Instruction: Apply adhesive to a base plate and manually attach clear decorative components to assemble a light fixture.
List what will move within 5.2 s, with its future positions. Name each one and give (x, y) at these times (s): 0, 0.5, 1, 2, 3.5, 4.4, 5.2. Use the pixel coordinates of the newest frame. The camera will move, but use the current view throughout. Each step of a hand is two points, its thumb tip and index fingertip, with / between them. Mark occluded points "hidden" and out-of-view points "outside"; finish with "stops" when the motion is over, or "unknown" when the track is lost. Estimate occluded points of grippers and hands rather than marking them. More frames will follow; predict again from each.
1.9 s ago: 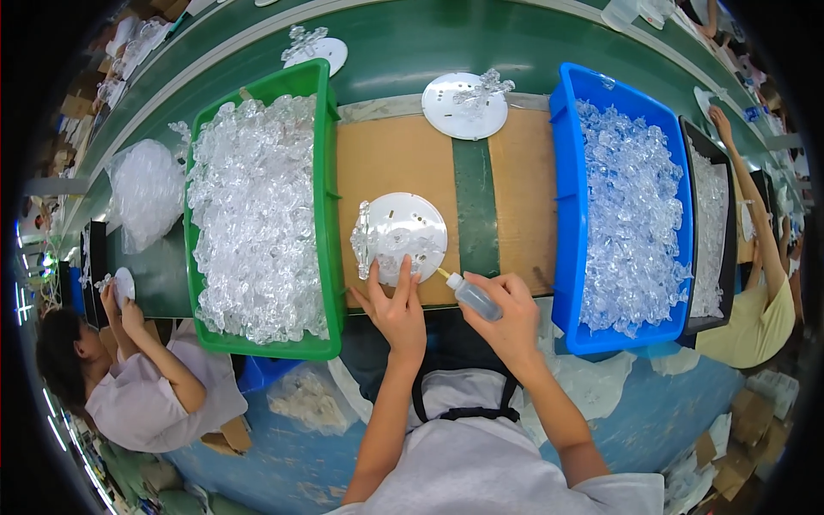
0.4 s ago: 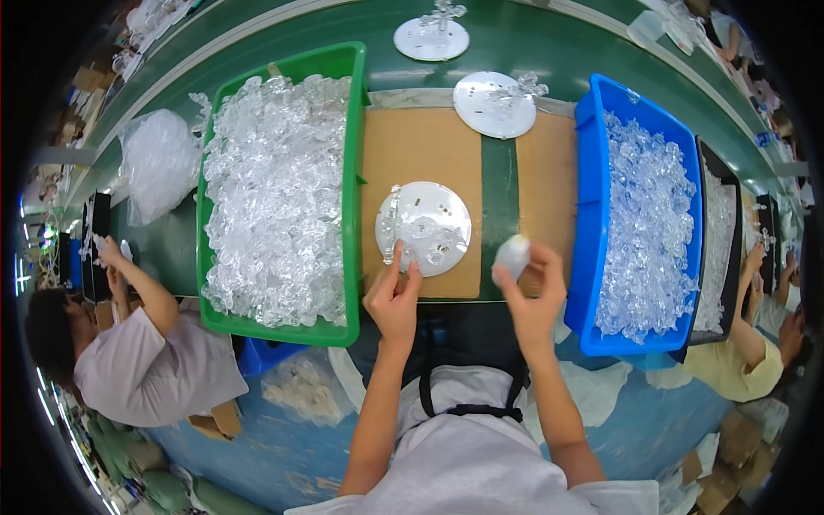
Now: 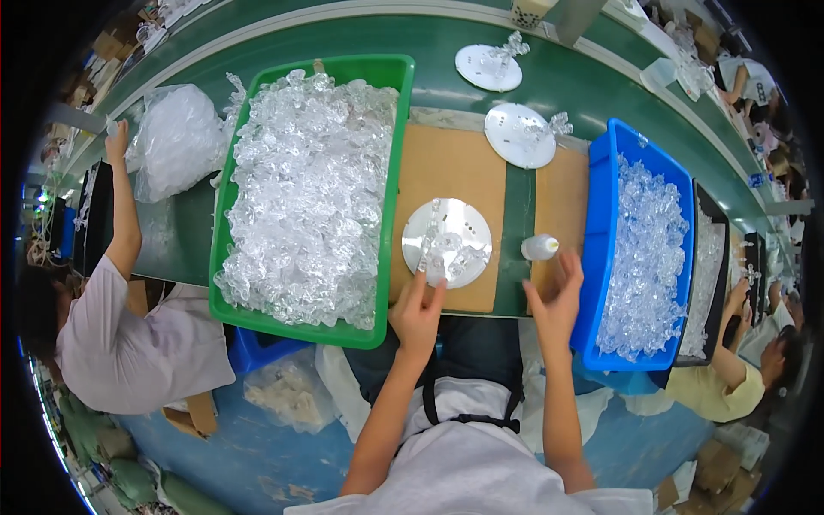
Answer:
white round base plate with clear cross: (447, 242) (449, 221) (473, 65) (632, 115) stops
white round base plate with clear cross: (488, 67) (488, 67) (488, 67) (445, 234) (462, 249) (462, 248) (448, 248)
left hand: (437, 281)/(424, 259) (438, 305)/(423, 282) (443, 302)/(428, 278) (458, 306)/(453, 271) (472, 315)/(469, 290) (474, 312)/(470, 285) (462, 312)/(457, 279)
right hand: (536, 287)/(565, 263) (457, 179)/(449, 178) (484, 22)/(474, 2) (444, 199)/(423, 195) (452, 279)/(461, 262) (454, 279)/(467, 274) (567, 224)/(568, 210)

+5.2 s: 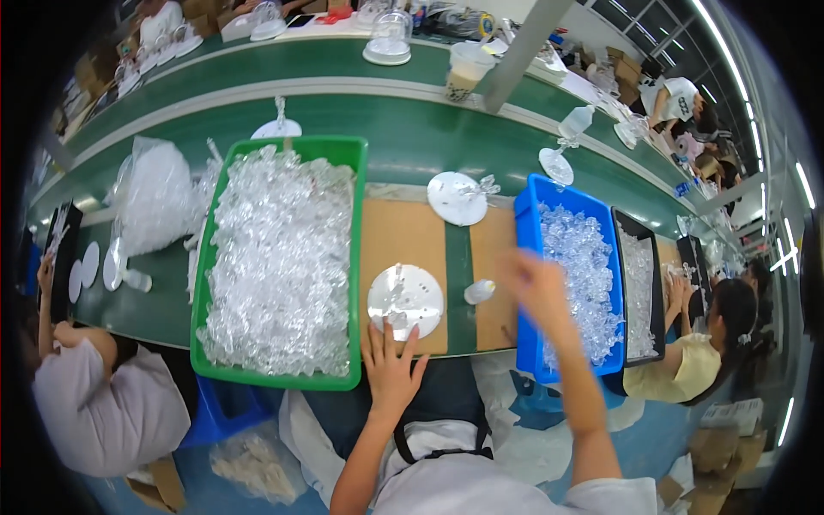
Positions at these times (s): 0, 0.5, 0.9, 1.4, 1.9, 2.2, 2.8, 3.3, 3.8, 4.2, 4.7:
small glue squeeze bottle: (479, 292) (479, 292) (479, 292) (479, 292) (470, 300) (451, 356) (449, 355) (448, 355) (447, 354) (431, 365) (418, 363)
clear faceted plastic ornament: hidden (555, 217) (469, 305) (418, 318) (410, 319) stops
left hand: (423, 356)/(416, 327) (413, 352)/(411, 323) (411, 350)/(412, 324) (412, 341)/(408, 320) (403, 338)/(399, 319) (402, 338)/(397, 319) (401, 338)/(396, 319) (402, 338)/(397, 319) (402, 337)/(397, 319) (392, 336)/(377, 314) (385, 324)/(375, 307)
right hand: (506, 266)/(506, 254) (563, 217)/(564, 205) (490, 301)/(487, 289) (426, 318)/(421, 312) (465, 317)/(480, 299) (450, 367)/(455, 346) (447, 365)/(453, 349) unknown

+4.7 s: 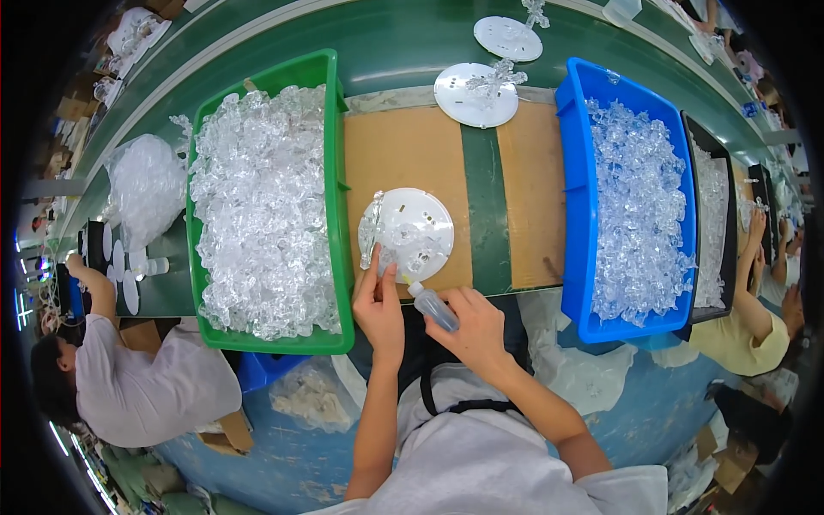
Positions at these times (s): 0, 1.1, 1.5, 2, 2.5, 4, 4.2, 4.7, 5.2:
small glue squeeze bottle: (434, 308) (506, 204) stops
white round base plate with clear cross: (408, 234) (517, 13) stops
white round base plate with clear cross: (507, 39) (507, 39) (507, 39) (507, 39) (507, 39) (507, 39) (698, 35) (419, 224) (397, 235)
left hand: (390, 266)/(378, 246) (417, 297)/(411, 283) (409, 299)/(405, 281) (414, 302)/(408, 282) (410, 305)/(403, 286) (387, 312)/(380, 298) (385, 319)/(378, 305) (431, 321)/(403, 299) (456, 300)/(437, 266)
right hand: (431, 318)/(442, 300) (412, 232)/(368, 213) (400, 259)/(404, 239) (404, 264)/(409, 244) (401, 265)/(395, 249) (677, 75)/(698, 66) (667, 82)/(678, 83) (458, 165)/(449, 151) (301, 107)/(305, 87)

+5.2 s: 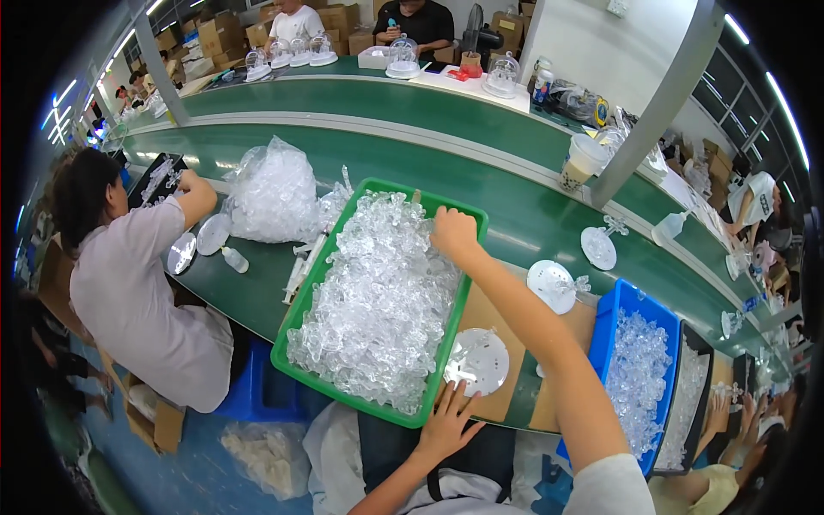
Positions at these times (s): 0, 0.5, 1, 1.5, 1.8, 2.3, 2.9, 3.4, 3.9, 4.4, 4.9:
clear plastic figurine: hidden (478, 407) (483, 386) (465, 362) (464, 364) (455, 374) (448, 374) (457, 371) (457, 371) (453, 372) (449, 369)
clear faceted plastic ornament: hidden hidden hidden hidden hidden hidden (624, 315) (488, 380) (478, 377) stops
left hand: (480, 423)/(477, 395) (478, 424)/(469, 388) (458, 409)/(460, 393) (469, 415)/(468, 395) (468, 417)/(469, 399) (470, 418)/(466, 384) (460, 413)/(461, 383) (467, 411)/(465, 381) (469, 412)/(459, 385) (464, 397)/(467, 376) (461, 391)/(463, 373)
right hand: (429, 234)/(439, 221) (492, 412)/(470, 386) (478, 400)/(485, 390) (458, 371)/(472, 369) (450, 374)/(468, 374) (466, 385)/(473, 369) (621, 328)/(630, 317) (483, 382)/(497, 373) (486, 390)/(485, 373) (479, 385)/(481, 378) (480, 382)/(478, 371)

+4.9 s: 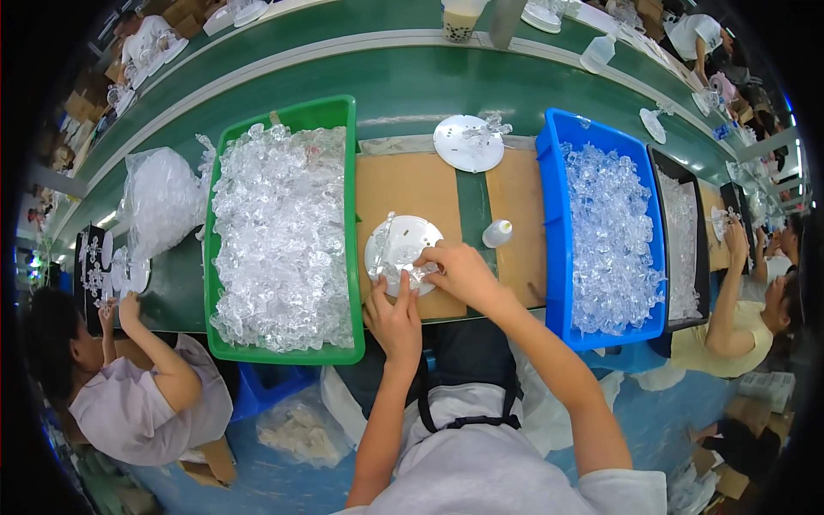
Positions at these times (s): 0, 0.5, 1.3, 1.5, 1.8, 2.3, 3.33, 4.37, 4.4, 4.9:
small glue squeeze bottle: (497, 233) (497, 227) (447, 311) (451, 310) (455, 305) (460, 310) (449, 303) (507, 230) stops
white round base plate with clear cross: (406, 255) (408, 255) (403, 258) (405, 258) (404, 258) (403, 258) (431, 247) stops
clear plastic figurine: (390, 276) (389, 274) (385, 276) (387, 276) (386, 275) (385, 276) (412, 262) (418, 265) (416, 267) hidden
clear faceted plastic ornament: (420, 270) (420, 270) (416, 271) (417, 271) (417, 271) (417, 271) (444, 262) (444, 262) (444, 262) hidden
left hand: (414, 294)/(407, 274) (410, 293)/(402, 275) (407, 297)/(398, 279) (408, 297)/(399, 278) (407, 297)/(399, 278) (407, 297)/(399, 279) (413, 271)/(406, 248) (419, 281)/(409, 260) (418, 289)/(407, 267) (434, 319)/(425, 298)
right hand: (429, 278)/(422, 266) (489, 240)/(508, 221) (443, 323)/(448, 302) (445, 321)/(451, 300) (450, 314)/(457, 296) (452, 319)/(460, 300) (439, 313)/(453, 299) (501, 254)/(529, 228) (503, 259)/(530, 232) (429, 262)/(435, 249)

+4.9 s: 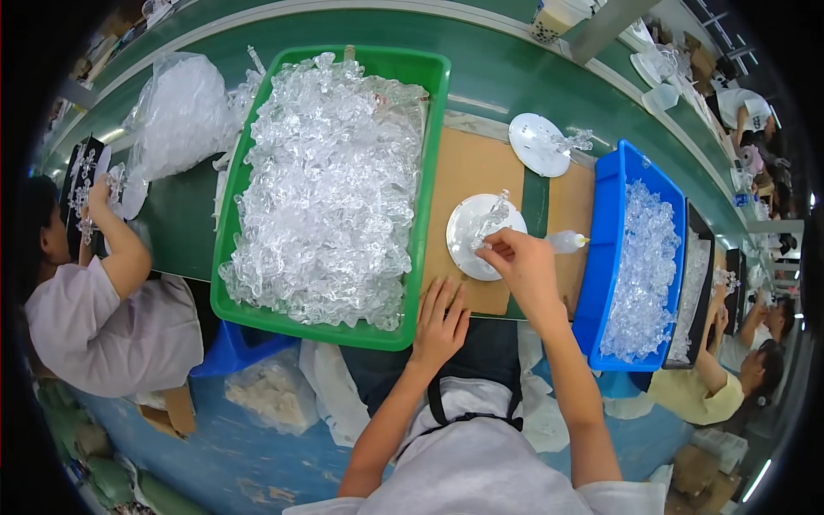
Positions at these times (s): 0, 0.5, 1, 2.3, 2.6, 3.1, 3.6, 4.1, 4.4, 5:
white round base plate with clear cross: (485, 237) (483, 235) (489, 81) (600, 90) stops
white round base plate with clear cross: (539, 144) (539, 144) (539, 144) (484, 217) (485, 223) stops
clear plastic figurine: hidden hidden hidden hidden (415, 99) (511, 289) (477, 236) (478, 237) (476, 234) (473, 233)
left hand: (464, 310)/(462, 287) (461, 310)/(461, 286) (462, 313)/(463, 292) (480, 279)/(473, 249) (487, 305)/(479, 272) (495, 297)/(484, 264) (462, 279)/(461, 252) (464, 280)/(462, 252) (468, 274)/(461, 245) (468, 275)/(458, 245)
right hand: (485, 253)/(492, 242) (503, 235)/(511, 212) (513, 59)/(500, 52) (364, 110)/(367, 95) (427, 121)/(422, 103) (506, 303)/(505, 272) (478, 245)/(485, 230) (480, 247)/(489, 238) (479, 246)/(490, 240) (475, 244)/(484, 232)

